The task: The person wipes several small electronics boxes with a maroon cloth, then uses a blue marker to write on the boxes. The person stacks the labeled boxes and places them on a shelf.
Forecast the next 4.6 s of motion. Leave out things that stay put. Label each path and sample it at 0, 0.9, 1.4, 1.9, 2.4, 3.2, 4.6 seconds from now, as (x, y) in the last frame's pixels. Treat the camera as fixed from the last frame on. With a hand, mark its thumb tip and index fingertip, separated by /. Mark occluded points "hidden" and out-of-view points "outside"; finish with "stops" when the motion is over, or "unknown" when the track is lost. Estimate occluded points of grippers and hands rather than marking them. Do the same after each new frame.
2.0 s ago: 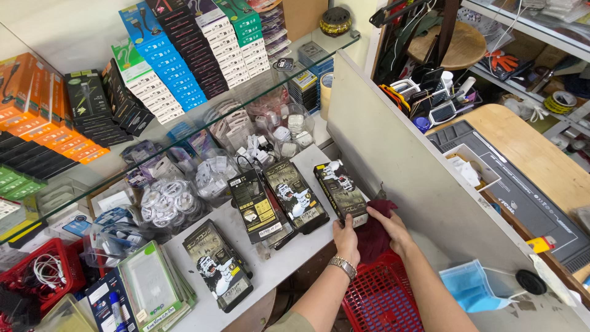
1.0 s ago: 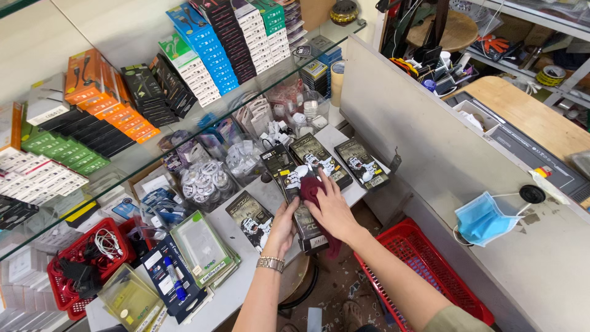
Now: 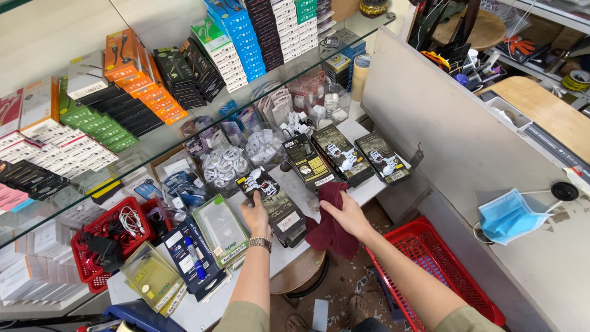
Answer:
maroon cloth: (332, 223) (370, 207) (334, 185) (351, 197) (360, 207) (372, 202) (346, 187)
black box with yellow labels: (307, 162) (307, 161) (299, 161) (298, 173) (297, 176) (296, 182) hidden
red and black box: hidden hidden hidden (321, 174) (321, 174) (321, 174) (298, 172)
left hand: (256, 190)/(250, 198) (307, 176)/(299, 181) (311, 181)/(311, 178) (285, 176)/(295, 176) (285, 179)/(297, 180) (307, 190)/(285, 179) (289, 182)/(295, 181)
right hand: (323, 204)/(329, 197) (366, 186)/(366, 181) (331, 175)/(337, 168) (361, 164)/(355, 161) (365, 171)/(359, 171) (376, 171)/(372, 172) (347, 166)/(344, 168)

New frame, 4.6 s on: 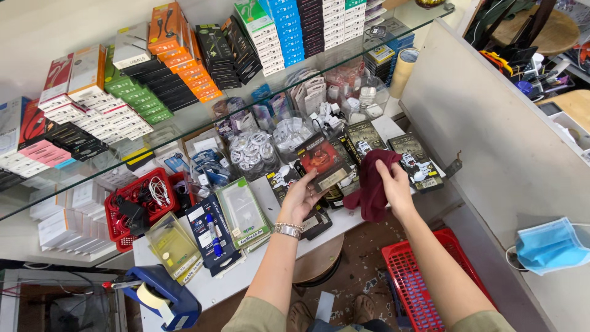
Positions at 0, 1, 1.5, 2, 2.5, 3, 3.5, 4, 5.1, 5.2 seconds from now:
maroon cloth: (372, 184) (348, 176) (369, 171) (364, 193) (362, 167) (341, 189) (370, 177) (368, 187) (397, 181) (405, 183)
red and black box: (324, 162) (326, 163) (331, 162) (345, 163) (329, 156) (316, 151) (335, 161) (329, 163) (298, 193) (299, 188)
left hand: (314, 171)/(319, 171) (323, 175)/(322, 173) (322, 179)/(322, 174) (329, 173)/(336, 174) (316, 158)/(324, 157) (324, 158)/(328, 163) (324, 169)/(331, 168) (317, 175)/(325, 176) (301, 196)/(271, 178) (310, 181)/(286, 165)
right hand: (377, 163)/(373, 165) (336, 161)/(341, 146) (370, 144)/(368, 141) (370, 136)/(361, 136) (378, 147)/(370, 135) (337, 174)/(343, 162) (376, 151)/(376, 147) (373, 160)/(373, 155) (413, 149)/(409, 146) (425, 149)/(420, 147)

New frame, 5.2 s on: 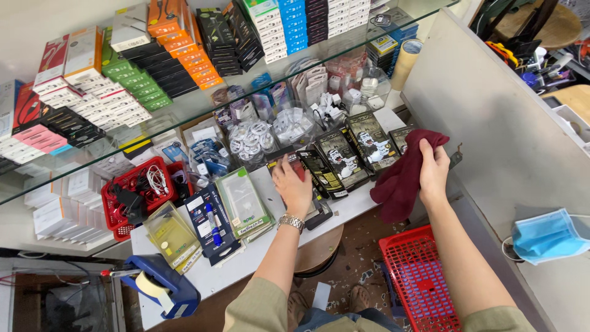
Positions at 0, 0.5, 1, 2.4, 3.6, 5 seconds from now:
maroon cloth: (404, 175) (416, 184) (393, 160) (397, 187) (387, 180) (360, 181)
red and black box: (297, 180) (278, 183) stops
black gorilla-print box: (372, 142) (372, 142) (376, 122) hidden hidden hidden
black gorilla-print box: (341, 159) (341, 159) (341, 159) (333, 159) (339, 137) (293, 173)
left hand: (308, 172)/(284, 156) (356, 157)/(357, 166) (380, 151)/(376, 154) (334, 165)/(322, 165) (330, 147)/(330, 145) (284, 179)/(283, 177)
right hand: (425, 140)/(419, 139) (436, 160)/(428, 160) (390, 156)/(395, 151) (414, 155)/(405, 159) (403, 155)/(392, 160) (357, 150)/(359, 151)

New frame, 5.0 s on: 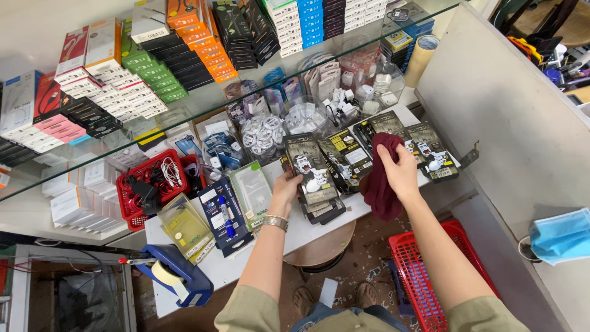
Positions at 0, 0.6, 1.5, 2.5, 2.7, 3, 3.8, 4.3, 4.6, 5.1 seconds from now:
maroon cloth: (383, 180) (436, 179) (442, 171) (400, 179) (401, 194) (430, 195) (428, 163) (428, 140) (455, 120) (443, 153)
black gorilla-print box: (391, 131) (391, 131) (393, 138) (366, 149) (353, 140) (360, 134) (375, 137) hidden hidden hidden
black gorilla-print box: hidden hidden hidden (398, 141) (398, 141) (398, 141) (398, 140) (401, 109) (391, 104) (393, 140)
left hand: (301, 176)/(300, 174) (373, 154)/(364, 149) (378, 154)/(377, 158) (344, 159)/(349, 159) (330, 151)/(334, 149) (345, 148)/(342, 151) (383, 156)/(366, 159) (376, 126)/(364, 129) (364, 115)/(363, 116) (376, 145)/(357, 146)
right hand: (380, 148)/(382, 149) (456, 160)/(443, 161) (456, 147)/(443, 150) (409, 150)/(403, 154) (422, 158)/(411, 161) (458, 168)/(445, 169) (409, 147)/(410, 146) (406, 121)/(405, 121) (442, 95)/(434, 98) (434, 129)/(429, 132)

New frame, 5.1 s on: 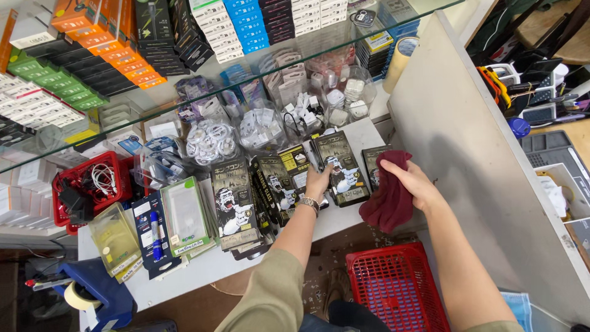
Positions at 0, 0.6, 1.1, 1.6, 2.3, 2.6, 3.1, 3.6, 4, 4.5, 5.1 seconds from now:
maroon cloth: (388, 194) (377, 168) (365, 143) (367, 152) stops
blue marker: (155, 236) (155, 236) (155, 236) (155, 236) (155, 236) (156, 218) (199, 208) (254, 194) (293, 178) (258, 217) (266, 226)
blue marker cap: hidden hidden hidden hidden hidden hidden (193, 215) (256, 214) (237, 236) (222, 210) (226, 223)
black gorilla-print box: (234, 204) (234, 204) (234, 204) (234, 204) (234, 204) (234, 204) (234, 204) (234, 204) (234, 204) (244, 195) (251, 190)
left hand: (332, 162)/(315, 160) (291, 201)/(293, 200) (332, 182)/(333, 173) (251, 168)/(251, 161) (181, 233)/(171, 229) (172, 228)/(166, 227) (175, 216)/(188, 203) (256, 223)/(255, 227) (231, 231)/(246, 236) (237, 207)/(231, 209) (242, 222)/(236, 223)
right hand: (385, 161)/(384, 161) (370, 128)/(370, 131) (357, 158)/(368, 140) (262, 165)/(263, 152) (175, 225)/(179, 217) (165, 232)/(159, 217) (206, 196)/(216, 198) (255, 192)/(257, 203) (290, 170)/(289, 180) (255, 208)/(256, 193) (254, 217)/(254, 205)

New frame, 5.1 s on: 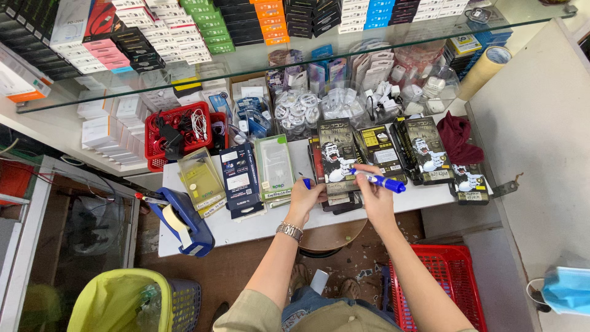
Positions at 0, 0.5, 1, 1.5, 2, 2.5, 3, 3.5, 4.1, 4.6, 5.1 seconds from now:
blue marker: (380, 181) (359, 192) (354, 193) (354, 192) (357, 191) (358, 190) (407, 186) (378, 198) (362, 192) stops
blue marker cap: (307, 184) (312, 186) (312, 187) (313, 186) (312, 186) (312, 187) (316, 191) stops
left hand: (323, 185)/(316, 185) (329, 192)/(320, 188) (328, 191)/(320, 187) (329, 191)/(320, 187) (328, 192)/(321, 188) (329, 192)/(320, 189) (332, 193)/(324, 193) stops
right hand: (357, 175)/(356, 166) (337, 190)/(342, 185) (335, 191)/(340, 186) (337, 191)/(341, 187) (339, 188)/(344, 184) (340, 188)/(345, 186) (387, 177)/(392, 173) (359, 193)/(362, 185) (345, 188)/(349, 187) stops

